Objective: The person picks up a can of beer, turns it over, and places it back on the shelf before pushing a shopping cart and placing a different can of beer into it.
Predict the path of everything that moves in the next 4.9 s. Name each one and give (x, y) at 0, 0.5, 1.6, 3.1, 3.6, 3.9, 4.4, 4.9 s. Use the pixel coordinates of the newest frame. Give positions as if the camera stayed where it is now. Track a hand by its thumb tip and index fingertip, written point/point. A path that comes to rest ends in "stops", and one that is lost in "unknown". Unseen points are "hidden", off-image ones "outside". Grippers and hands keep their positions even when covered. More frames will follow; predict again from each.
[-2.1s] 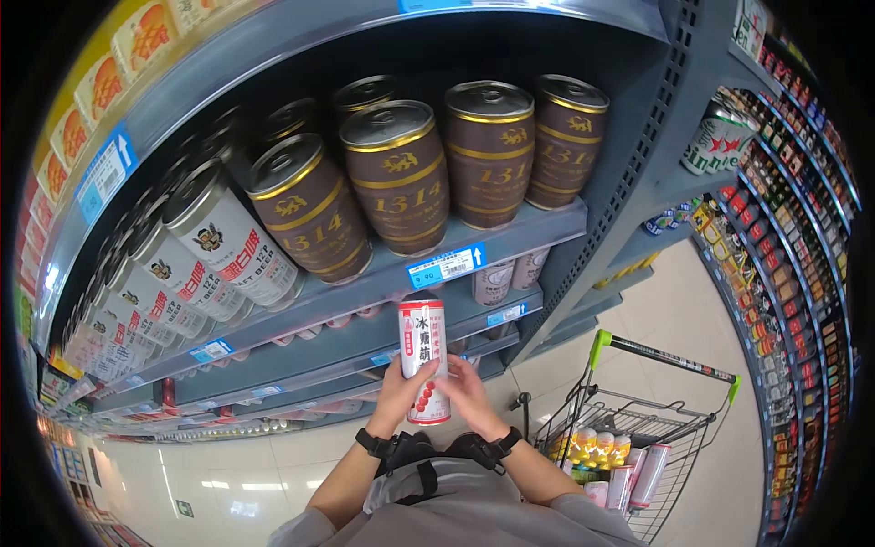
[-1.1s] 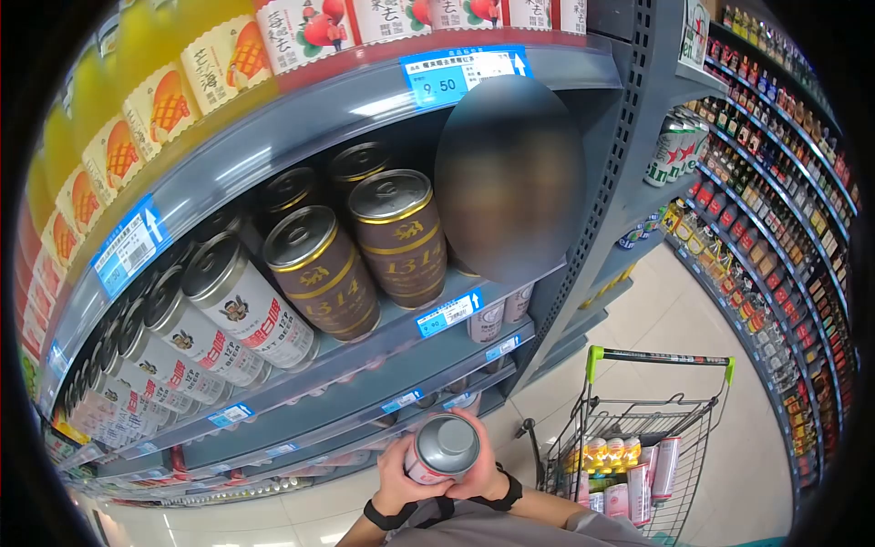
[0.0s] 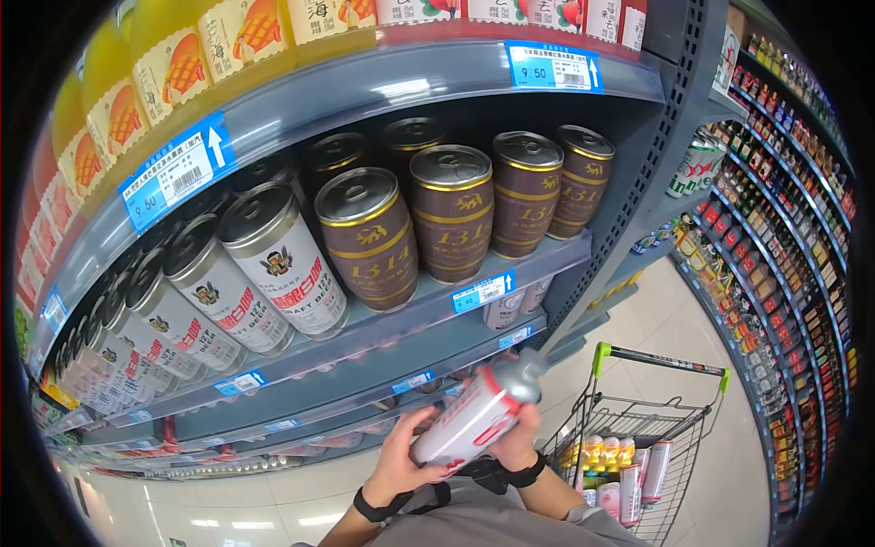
white and red beer can: (473, 414) (487, 408) (442, 413) (494, 409) (439, 419) (417, 414) (435, 406) (450, 358)
left hand: (452, 469)/(428, 408) (459, 472)/(437, 413) (430, 466)/(429, 432) (449, 445)/(443, 412) (447, 444)/(430, 404) (415, 419)/(417, 404) (433, 415)/(431, 395) (463, 375)/(438, 358)
right hand: (518, 407)/(498, 367) (560, 370)/(510, 352) (497, 387)/(471, 380) (519, 396)/(490, 379) (466, 404)/(449, 390) (468, 421)/(445, 401) (441, 448)/(445, 397) (451, 400)/(463, 359)

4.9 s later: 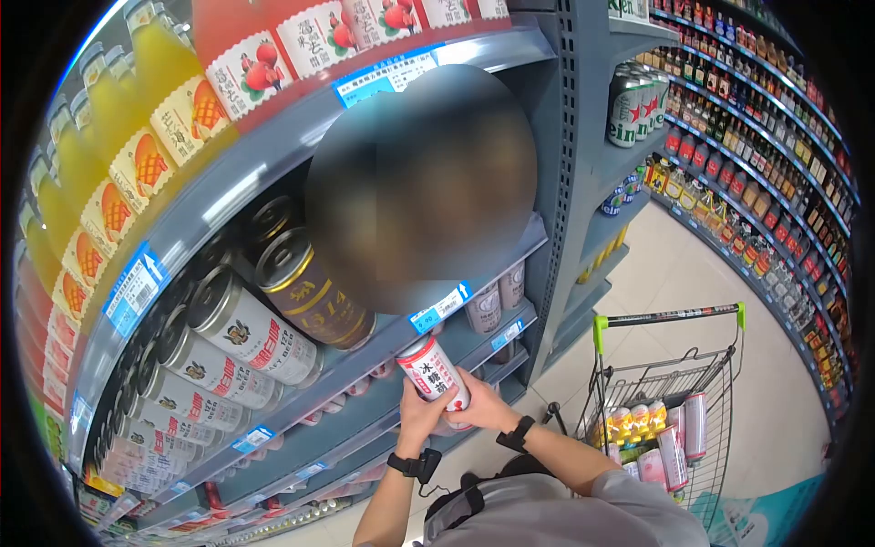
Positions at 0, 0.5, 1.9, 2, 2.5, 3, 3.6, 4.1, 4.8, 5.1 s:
white and red beer can: (435, 375) (439, 352) (446, 342) (444, 343) (444, 340) stops
left hand: (452, 387)/(427, 376) (450, 355)/(425, 341) (444, 352)/(429, 342) (444, 351)/(430, 342) (440, 353)/(429, 344) (447, 392)/(437, 375) (587, 463)/(593, 452) (651, 478)/(655, 467) (631, 501)/(635, 484) (637, 500)/(639, 484)
right hand: (445, 414)/(448, 372) (443, 381)/(442, 331) (446, 358)/(459, 323) (445, 357)/(458, 322) (449, 355)/(456, 320) (477, 400)/(495, 370) (623, 470)/(642, 463) (672, 502)/(679, 505) (676, 471)/(700, 467) (669, 468)/(691, 464)

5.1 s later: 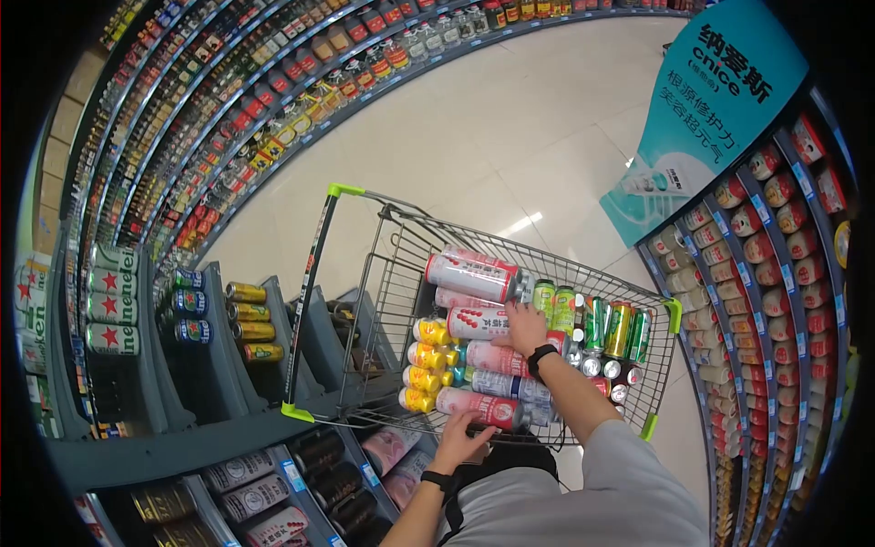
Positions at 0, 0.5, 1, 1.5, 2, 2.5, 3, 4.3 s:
white and red beer can: (487, 323) (493, 338) (404, 507) outside outside outside outside outside
left hand: (493, 430)/(478, 415) (450, 456)/(436, 439) outside/(354, 543) outside outside outside outside outside
right hand: (496, 345)/(511, 306) (499, 369)/(512, 328) (424, 542)/(400, 523) outside outside outside outside outside

